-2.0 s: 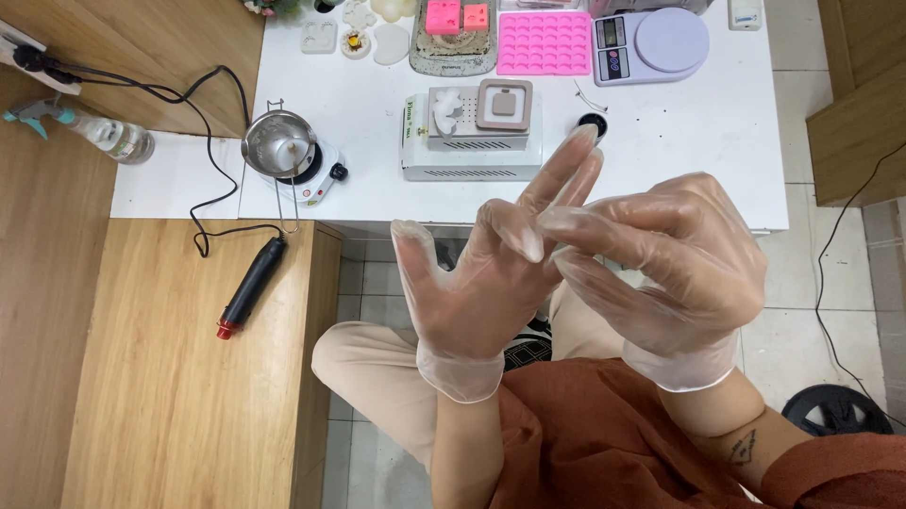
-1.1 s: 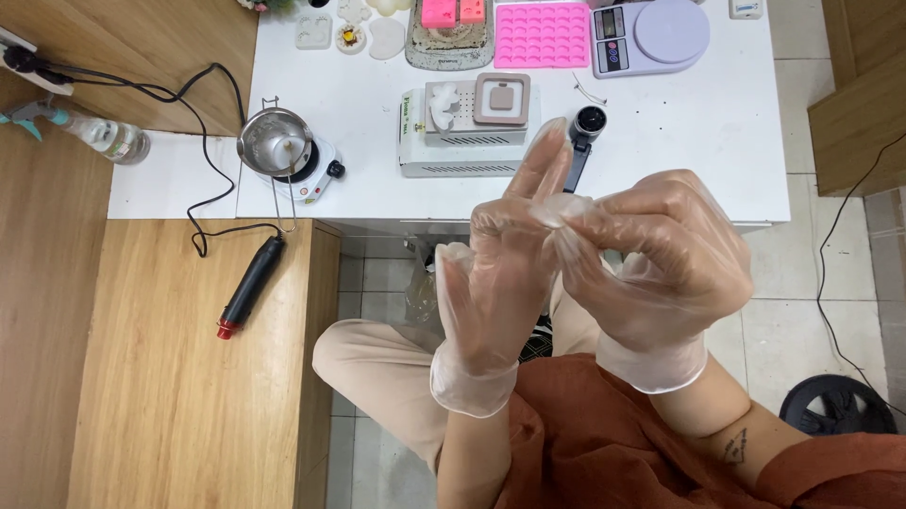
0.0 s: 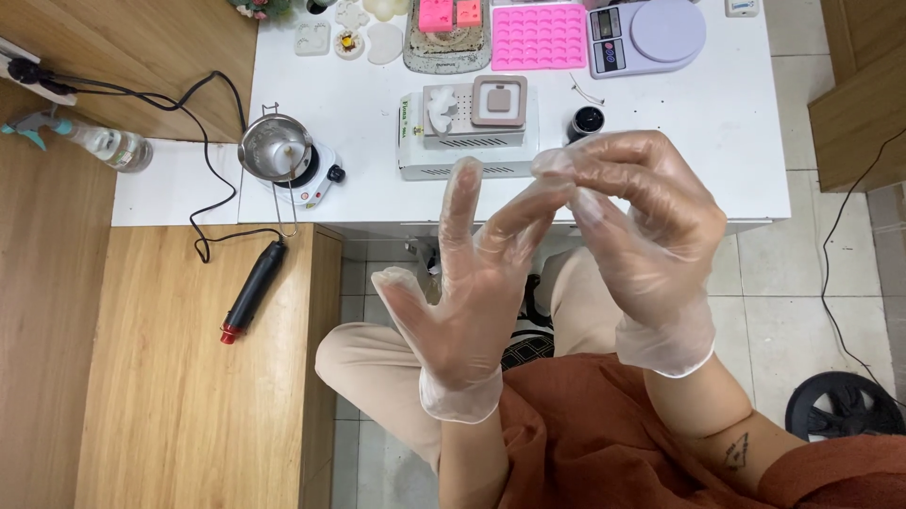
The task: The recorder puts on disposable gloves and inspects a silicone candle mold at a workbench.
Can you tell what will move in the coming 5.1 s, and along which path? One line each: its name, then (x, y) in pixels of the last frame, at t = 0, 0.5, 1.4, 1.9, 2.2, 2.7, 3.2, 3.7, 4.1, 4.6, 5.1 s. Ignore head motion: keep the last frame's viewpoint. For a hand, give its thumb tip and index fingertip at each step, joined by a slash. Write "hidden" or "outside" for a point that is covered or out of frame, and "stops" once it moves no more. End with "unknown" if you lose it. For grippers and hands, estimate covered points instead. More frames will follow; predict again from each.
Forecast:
left hand: (376, 284)/(465, 179) (367, 275)/(481, 185) (534, 248)/(563, 191) (520, 243)/(564, 168) (388, 203)/(450, 123) (359, 165)/(406, 89) (343, 145)/(388, 71) (373, 116)/(427, 50) (327, 135)/(397, 40) (354, 218)/(427, 59) (513, 294)/(491, 179)
right hand: (573, 190)/(569, 177) (538, 248)/(556, 212) (511, 302)/(512, 259) (525, 260)/(537, 243) (507, 305)/(522, 250) (485, 287)/(499, 263) (477, 292)/(487, 282) (472, 342)/(481, 336) (472, 333)/(488, 328) (585, 292)/(595, 244) (511, 294)/(490, 196)

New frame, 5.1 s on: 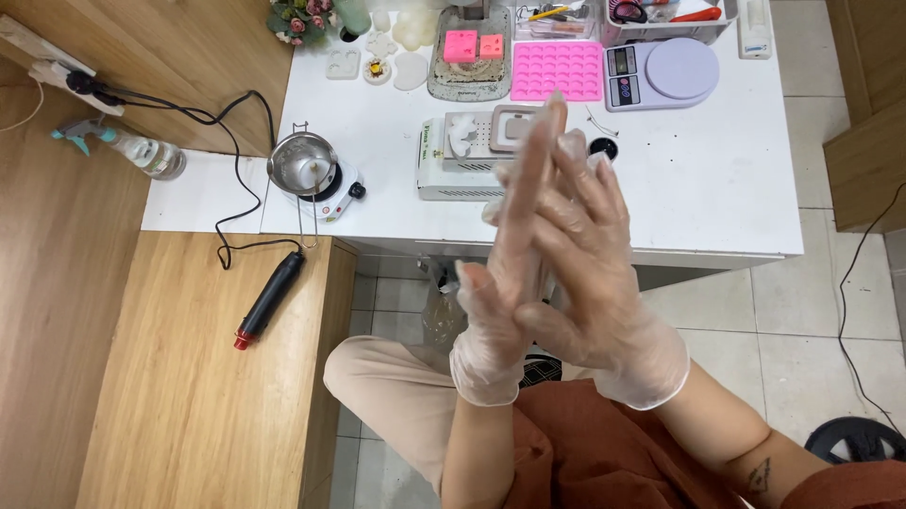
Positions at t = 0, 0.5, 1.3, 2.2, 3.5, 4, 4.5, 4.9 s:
left hand: (517, 295)/(500, 190) (436, 289)/(546, 164) (374, 268)/(477, 180) (359, 284)/(414, 179) unknown
right hand: (514, 292)/(498, 205) (622, 189)/(593, 139) (651, 193)/(526, 184) (573, 225)/(509, 209) (586, 160)/(593, 169) (558, 191)/(587, 199) (559, 198)/(590, 210) (553, 208)/(585, 217)

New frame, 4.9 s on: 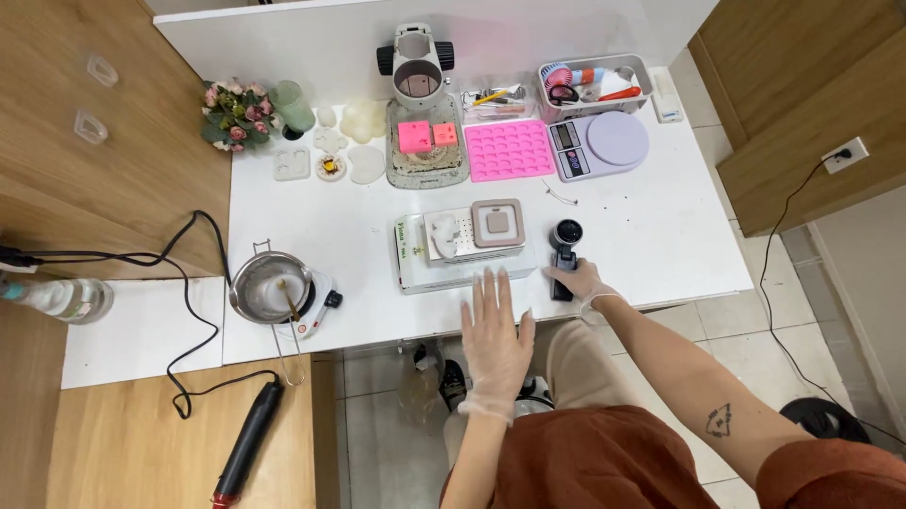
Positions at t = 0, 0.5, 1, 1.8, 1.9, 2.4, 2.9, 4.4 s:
square taupe silicone mold with white wax: (497, 222) (497, 222) (497, 222) (497, 222) (497, 222) (564, 198) (602, 231) (599, 259)
left hand: (527, 311)/(497, 271) (554, 268)/(542, 227) (534, 260)/(532, 215) (532, 265)/(522, 220) (532, 264)/(522, 222) (535, 233)/(499, 217) (575, 226)/(577, 225) (544, 256)/(554, 280)
right hand: (544, 271)/(570, 270) (571, 283)/(593, 290) (567, 269)/(590, 273) (563, 236)/(577, 234) (539, 224)/(546, 226) (578, 188)/(585, 205) (635, 202)/(641, 215) (648, 208)/(619, 229)

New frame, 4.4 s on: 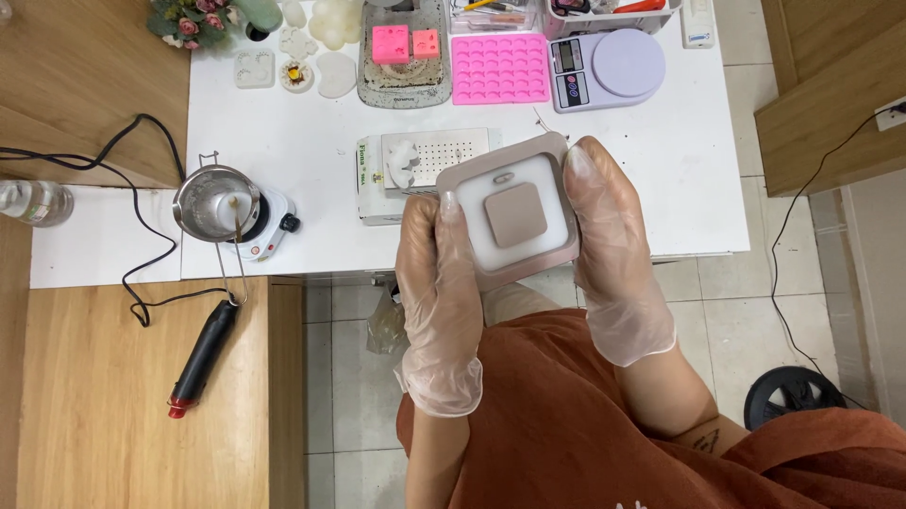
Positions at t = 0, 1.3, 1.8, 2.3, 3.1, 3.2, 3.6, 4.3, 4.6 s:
square taupe silicone mold with white wax: (512, 212) (466, 173) (482, 188) (484, 194) (489, 192) (488, 192) (487, 190) (469, 197) (469, 188)
left hand: (447, 203)/(462, 233) (430, 195)/(436, 203) (449, 188)/(450, 210) (448, 187)/(452, 210) (441, 184)/(450, 203) (440, 185)/(451, 201) (438, 186)/(454, 199) (435, 187)/(454, 198) (433, 191)/(449, 192)
right hand: (581, 154)/(553, 179) (515, 181)/(506, 204) (515, 161)/(519, 187) (527, 154)/(530, 191) (531, 149)/(524, 184) (531, 148)/(524, 183) (532, 146)/(520, 171) (533, 147)/(516, 174) (499, 166)/(509, 195)

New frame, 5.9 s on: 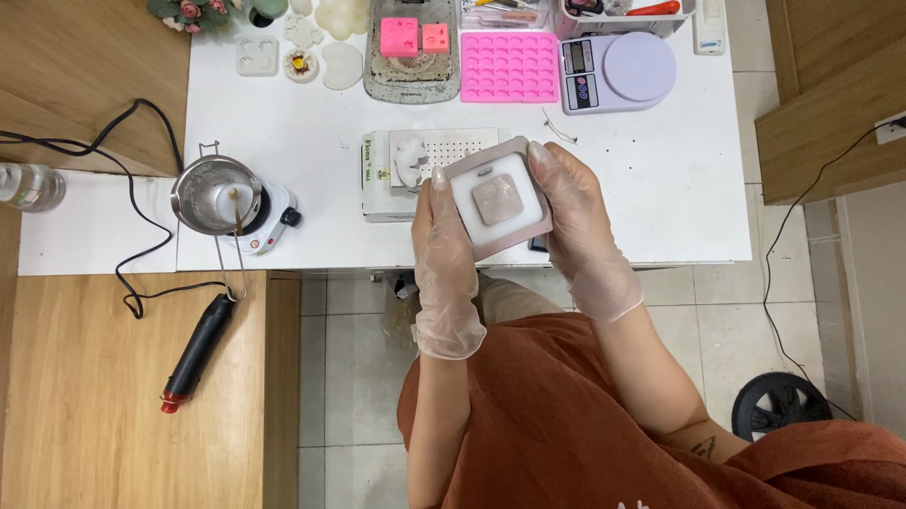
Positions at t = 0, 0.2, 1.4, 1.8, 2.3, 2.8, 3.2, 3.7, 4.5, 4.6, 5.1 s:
square taupe silicone mold with white wax: (495, 198) (498, 199) (501, 219) (514, 202) (519, 206) (531, 206) (530, 207) (528, 201) (519, 203) stops
left hand: (432, 175)/(459, 164) (435, 171)/(464, 163) (442, 167)/(478, 161) (508, 205)/(506, 186) (510, 222)/(508, 196) (517, 223)/(521, 203) (519, 222)/(522, 207) (504, 214)/(519, 215) (486, 201)/(500, 232) (492, 203)/(493, 240) (494, 205)/(492, 238)
right hand: (539, 149)/(512, 165) (536, 152)/(527, 175) (533, 144)/(499, 173) (551, 132)/(516, 155) (566, 139)/(524, 162) (591, 138)/(532, 165) (593, 142)/(535, 163) (590, 137)/(532, 156) (502, 208)/(503, 148) (503, 211)/(506, 153) (507, 214)/(512, 158)

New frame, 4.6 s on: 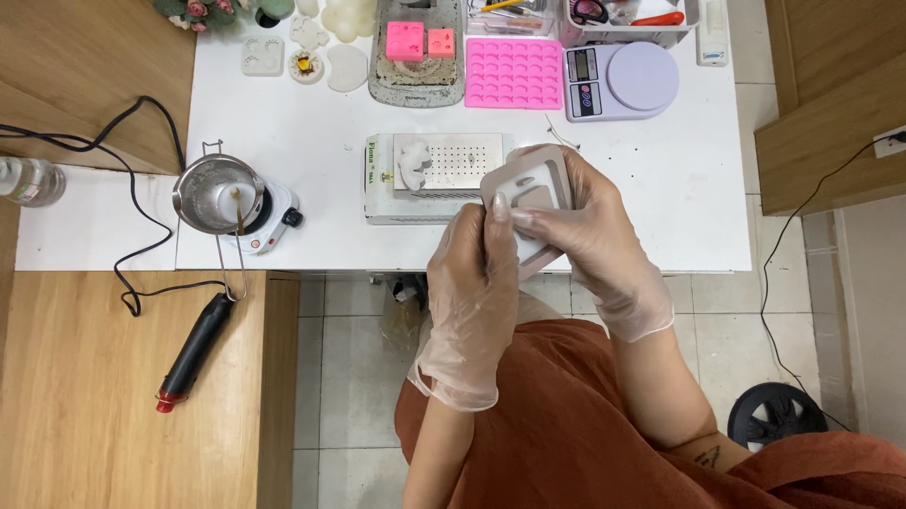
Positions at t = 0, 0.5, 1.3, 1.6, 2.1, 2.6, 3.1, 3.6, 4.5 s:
left hand: (501, 208)/(501, 245) (504, 210)/(500, 243) (500, 214)/(487, 210) (508, 219)/(497, 204) (500, 220)/(502, 199) (502, 226)/(503, 200) (511, 229)/(512, 203) (482, 195)/(491, 194) (494, 200)/(502, 171)
right hand: (512, 216)/(515, 157) (515, 220)/(521, 162) (527, 212)/(518, 178) (526, 214)/(521, 173) (542, 222)/(529, 184) (541, 232)/(537, 193) (548, 222)/(546, 194) (514, 201)/(503, 170) (504, 192)/(545, 114)

